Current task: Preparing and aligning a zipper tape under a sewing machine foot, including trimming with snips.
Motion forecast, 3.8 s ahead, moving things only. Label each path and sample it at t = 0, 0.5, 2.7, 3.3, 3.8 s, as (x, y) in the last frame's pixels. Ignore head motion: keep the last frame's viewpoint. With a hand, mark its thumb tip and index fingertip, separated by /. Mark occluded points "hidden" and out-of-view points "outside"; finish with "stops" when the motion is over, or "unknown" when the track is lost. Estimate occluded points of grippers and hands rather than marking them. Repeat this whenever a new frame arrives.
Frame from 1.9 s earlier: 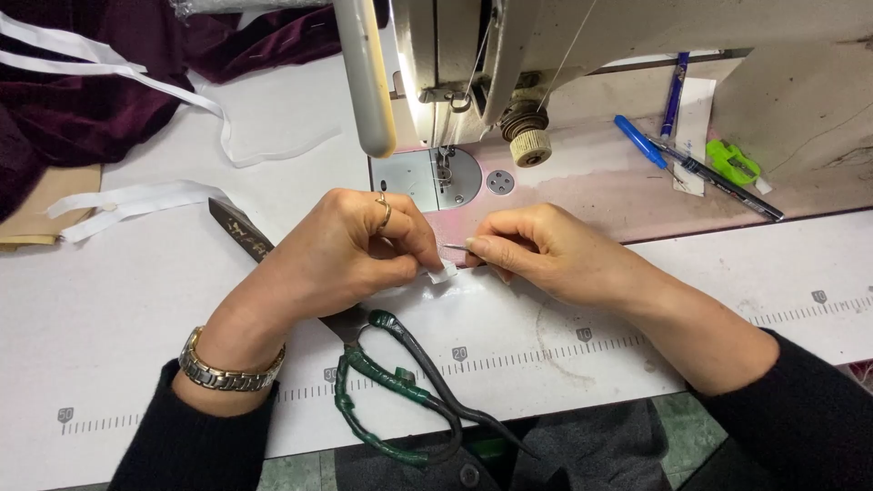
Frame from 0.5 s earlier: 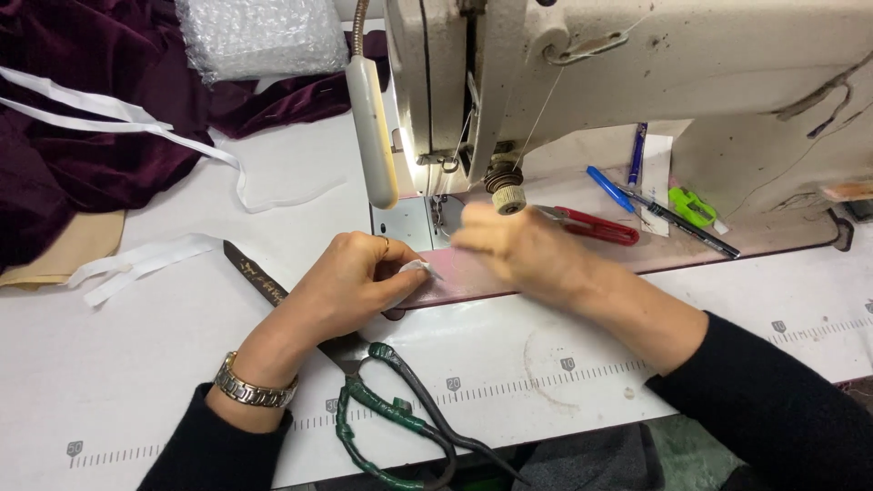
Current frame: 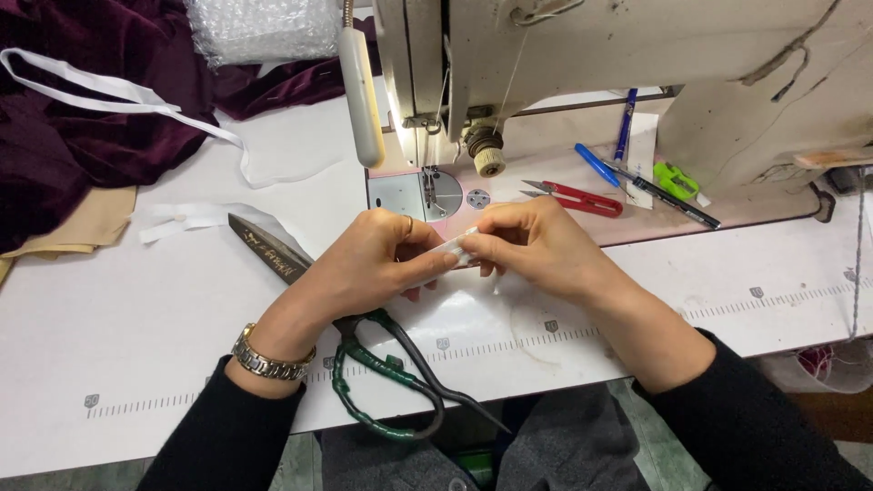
white zipper: (252, 218) (269, 227) (227, 262) (423, 224) (388, 279)
right hand: (463, 245)/(467, 261) (490, 235)/(476, 260) (509, 265)/(500, 260) (555, 244)/(501, 241) (536, 253)/(534, 244)

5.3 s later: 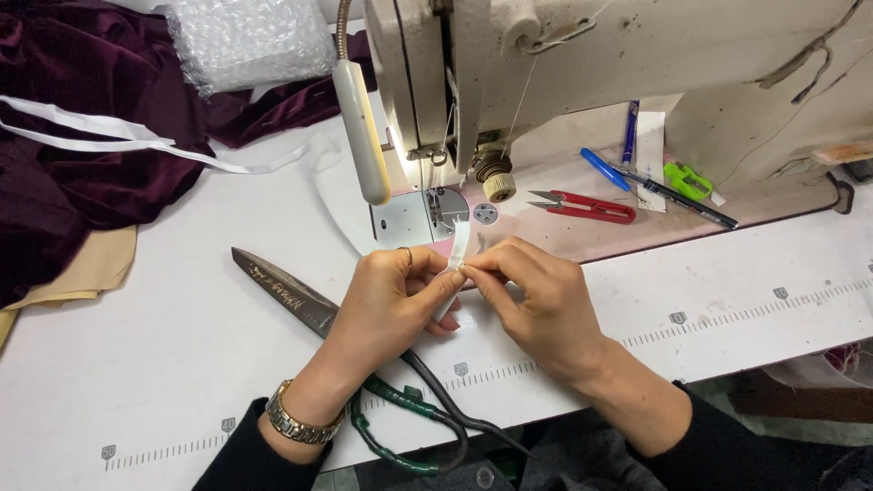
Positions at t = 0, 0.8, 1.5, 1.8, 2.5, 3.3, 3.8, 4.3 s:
white zipper: (452, 280) (425, 226) (419, 231) (425, 234) (431, 236) (431, 235) (433, 231) (419, 244)
left hand: (466, 282)/(464, 287) (460, 269)/(470, 264) (460, 272)/(476, 265) (461, 276)/(475, 267) (465, 281)/(476, 273) (457, 281)/(473, 273) (454, 283)/(477, 266) (461, 287)/(481, 264)
right hand: (470, 268)/(464, 270) (490, 245)/(473, 284) (479, 281)/(472, 287) (483, 270)/(486, 271) (505, 246)/(505, 256) (474, 275)/(472, 292) (476, 274)/(473, 292) (482, 286)/(489, 261)

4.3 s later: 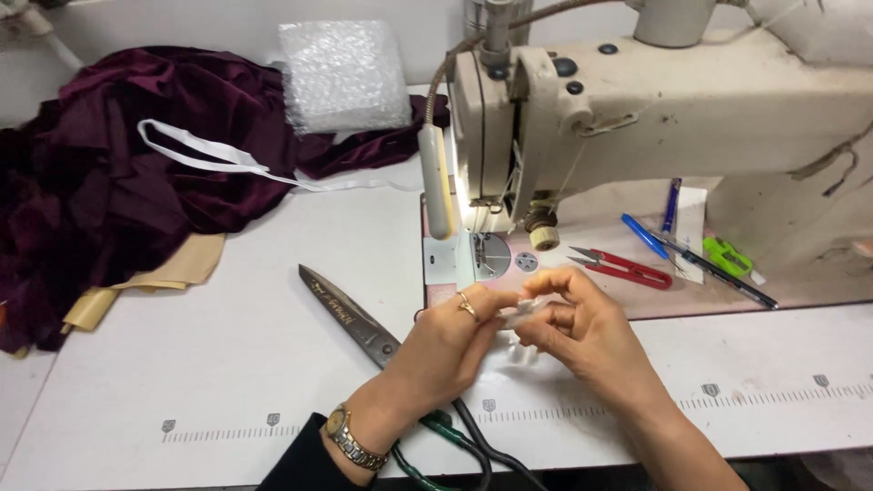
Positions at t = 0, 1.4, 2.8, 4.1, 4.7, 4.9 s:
white zipper: (471, 273) (350, 310) stops
narrow white fabric strip: (232, 160) (230, 157) (302, 245) (322, 248) stops
left hand: (499, 321)/(519, 302) (418, 194)/(416, 202) (472, 292)/(470, 295) (500, 298)/(497, 289) stops
right hand: (517, 323)/(526, 302) (526, 300)/(542, 331) (532, 274)/(518, 272) (515, 297)/(510, 291) (507, 305)/(503, 300) (509, 305)/(506, 297)

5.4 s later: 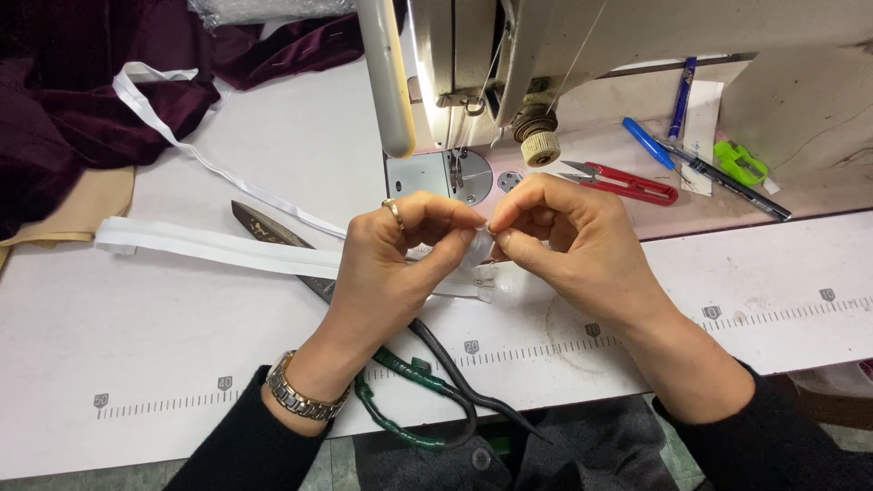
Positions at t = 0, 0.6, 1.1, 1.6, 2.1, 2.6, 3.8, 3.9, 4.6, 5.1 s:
white zipper: (286, 259) (286, 259) (286, 259) (286, 259) (286, 259) (288, 259) (258, 266) (260, 265) (266, 269) (269, 269)
narrow white fabric strip: (243, 187) (243, 186) (244, 186) (245, 185) (245, 187) (277, 193) (405, 168) (405, 169) (413, 171) (416, 173)
left hand: (472, 232)/(482, 220) (474, 238)/(477, 226) (471, 235)/(481, 222) (475, 238)/(479, 224) (472, 238)/(476, 231) (473, 271)/(459, 267) (454, 230)/(449, 231) (456, 232)/(456, 227) (462, 244)/(477, 234) (468, 253)/(464, 252)
right hand: (495, 238)/(492, 229) (501, 237)/(494, 238) (496, 225)/(485, 215) (485, 233)/(481, 240) (481, 242)/(480, 244) (536, 187)/(537, 195) (483, 254)/(486, 258) (484, 252)/(488, 260) (488, 255)/(491, 266) (484, 258)/(489, 267)

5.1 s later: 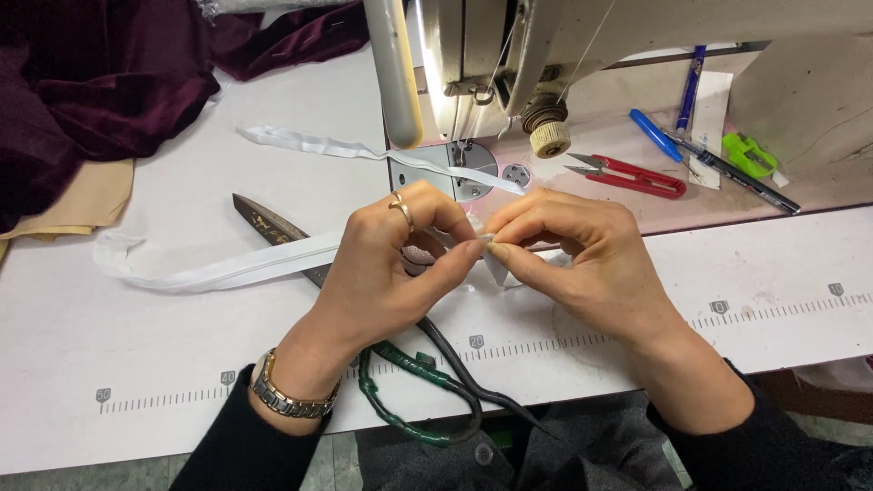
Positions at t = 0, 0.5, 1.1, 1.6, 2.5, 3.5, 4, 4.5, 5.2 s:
white zipper: (276, 261) (276, 271) (277, 268) (278, 262) (287, 260) (293, 266) (293, 265) (297, 265) (291, 293)
left hand: (476, 245)/(471, 244) (478, 237)/(483, 230) (480, 239)/(460, 231) (473, 231)/(454, 229) (477, 230)/(460, 231) (482, 233)/(462, 252) (481, 235)/(456, 245) (463, 243)/(449, 249) (468, 220)/(459, 241)
right hand: (491, 250)/(497, 259) (491, 248)/(495, 259) (497, 240)/(498, 245) (495, 239)/(497, 247) (496, 232)/(488, 233) (496, 232)/(496, 230) (492, 239)/(484, 232) (500, 231)/(502, 235) (501, 232)/(485, 228)

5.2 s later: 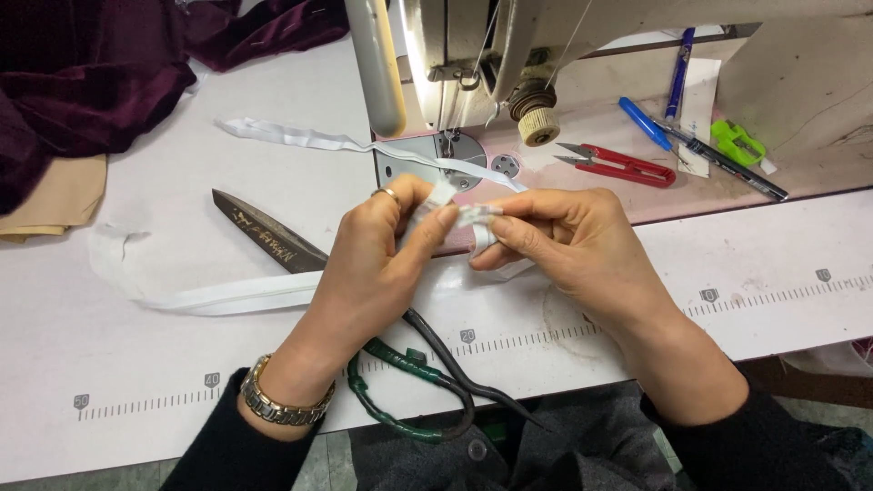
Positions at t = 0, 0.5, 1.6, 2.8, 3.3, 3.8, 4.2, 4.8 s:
white zipper: (273, 291) (270, 313) (273, 315) (272, 320) (269, 326) (280, 306) (277, 304) (274, 301)
left hand: (456, 211)/(447, 233) (475, 227)/(470, 227) (475, 239)/(477, 228) (476, 237)/(456, 228) (419, 201)/(471, 198) (475, 237)/(480, 192) (476, 239)/(478, 216) (477, 241)/(475, 232)
right hand: (490, 223)/(473, 220) (480, 234)/(485, 229) (490, 237)/(489, 221) (484, 230)/(467, 214) (491, 224)/(489, 230) (496, 213)/(491, 213) (490, 222)/(479, 225) (485, 231)/(476, 237)

